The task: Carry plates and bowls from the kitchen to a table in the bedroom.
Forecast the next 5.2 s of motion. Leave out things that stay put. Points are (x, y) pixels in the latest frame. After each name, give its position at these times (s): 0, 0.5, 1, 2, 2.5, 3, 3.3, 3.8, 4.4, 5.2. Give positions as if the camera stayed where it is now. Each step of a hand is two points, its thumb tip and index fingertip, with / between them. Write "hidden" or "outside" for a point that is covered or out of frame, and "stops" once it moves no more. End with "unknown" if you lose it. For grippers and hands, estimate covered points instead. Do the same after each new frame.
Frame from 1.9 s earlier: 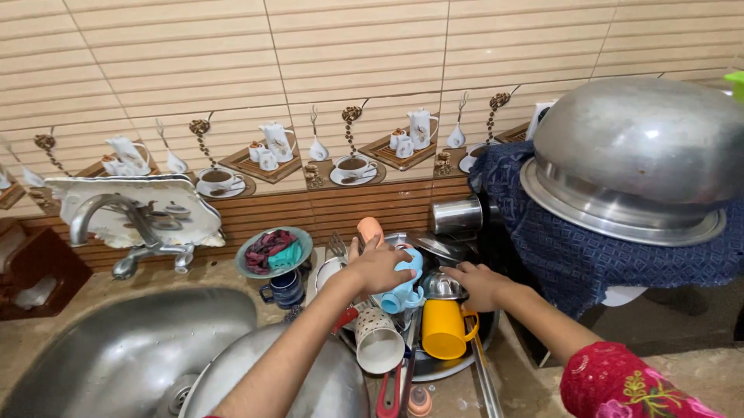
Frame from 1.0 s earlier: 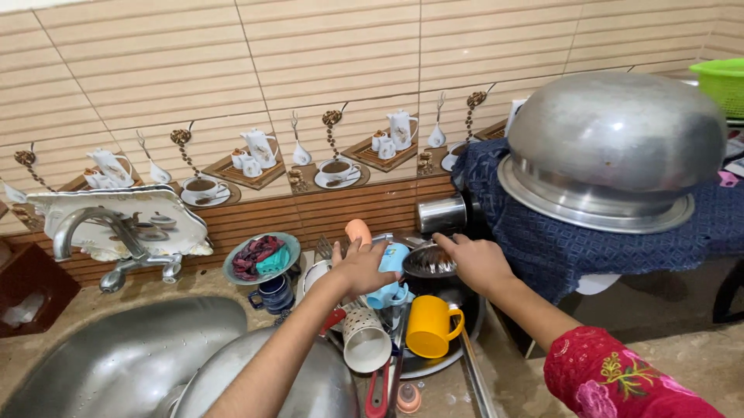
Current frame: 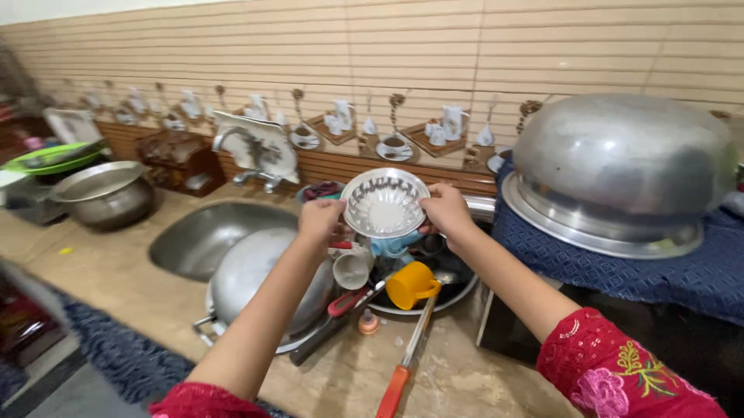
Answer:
small fluted steel bowl: (386, 203) (273, 241) (66, 379) outside outside hidden hidden hidden hidden hidden
left hand: (345, 201)/(350, 208) (223, 255)/(228, 259) outside outside unknown
right hand: (420, 200)/(417, 195) (315, 221)/(311, 226) (137, 327)/(134, 335) outside outside unknown

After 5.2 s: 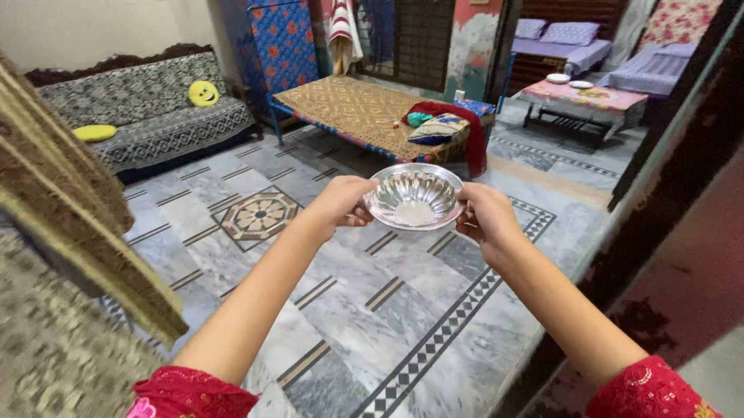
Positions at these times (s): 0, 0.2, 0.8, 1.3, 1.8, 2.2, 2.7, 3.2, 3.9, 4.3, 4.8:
small fluted steel bowl: (414, 196) (413, 178) (419, 157) (456, 124) (485, 108) (503, 99) (504, 72) (538, 69) (559, 66) (555, 58) (553, 52)
left hand: (376, 182)/(377, 198) (377, 163)/(377, 179) (389, 146)/(393, 156) (431, 113)/(432, 123) (462, 95)/(461, 104) (480, 87)/(478, 96) (483, 59)/(483, 69) (517, 53)/(513, 62) (539, 56)/(536, 62) (536, 47)/(531, 54) (536, 40)/(532, 49)
right hand: (460, 192)/(461, 194) (456, 175)/(454, 175) (453, 155)/(449, 158) (490, 126)/(491, 128) (516, 110)/(519, 113) (534, 99)/(536, 101) (531, 75)/(528, 75) (567, 71)/(564, 72) (587, 68)/(583, 69) (581, 60)/(578, 61) (579, 51)/(577, 52)

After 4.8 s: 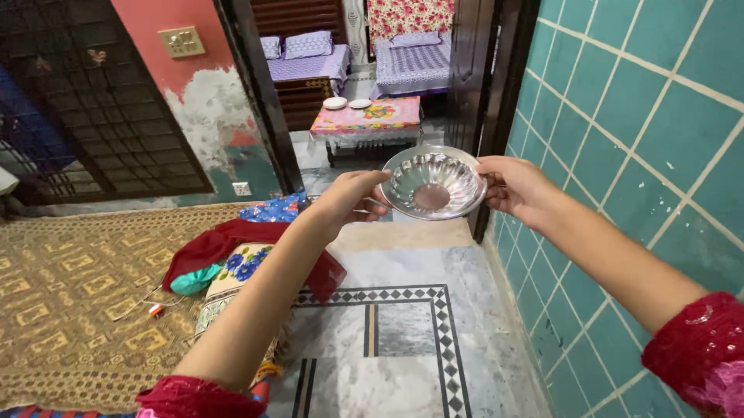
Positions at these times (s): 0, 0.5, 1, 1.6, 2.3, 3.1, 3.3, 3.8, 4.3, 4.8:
small fluted steel bowl: (432, 182) (442, 138) (427, 110) (386, 94) (409, 77) (408, 58) (400, 53) (392, 53) (393, 38) (373, 33)
left hand: (387, 173)/(385, 190) (403, 131)/(405, 144) (393, 103)/(395, 113) (356, 87)/(357, 92) (384, 74)/(387, 78) (385, 52)/(386, 56) (378, 50)/(379, 54) (372, 53)/(374, 54) (375, 37)/(377, 38) (355, 30)/(358, 32)
right hand: (481, 167)/(474, 166) (479, 123)/(476, 128) (460, 102)/(459, 106) (416, 90)/(414, 92) (434, 72)/(430, 73) (429, 54)/(426, 58) (422, 49)/(419, 51) (411, 47)/(408, 50) (412, 33)/(409, 37) (390, 29)/(388, 31)

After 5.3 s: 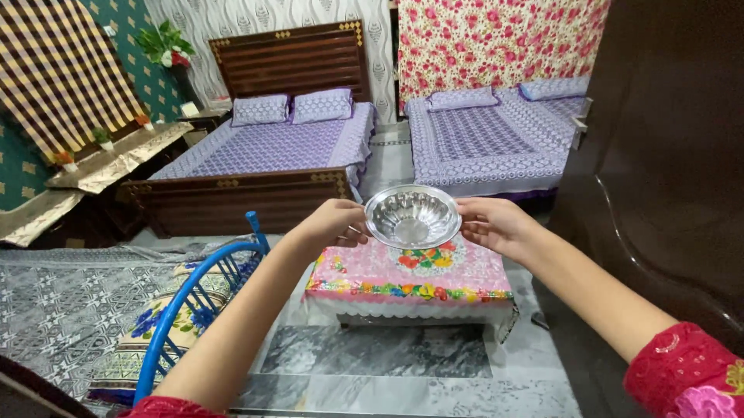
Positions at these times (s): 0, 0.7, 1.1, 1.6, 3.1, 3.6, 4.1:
small fluted steel bowl: (412, 217) (421, 177) (430, 169) (420, 159) (424, 205) (423, 236) (421, 255)
left hand: (366, 218)/(372, 220) (388, 179)/(390, 180) (401, 170)/(401, 173) (393, 159)/(393, 158) (405, 202)/(405, 207) (405, 236)/(405, 239) (406, 254)/(405, 256)
right hand: (461, 208)/(453, 205) (461, 173)/(453, 171) (467, 162)/(459, 161) (451, 150)/(446, 152) (444, 202)/(446, 201) (440, 234)/(440, 234) (437, 253)/(439, 254)

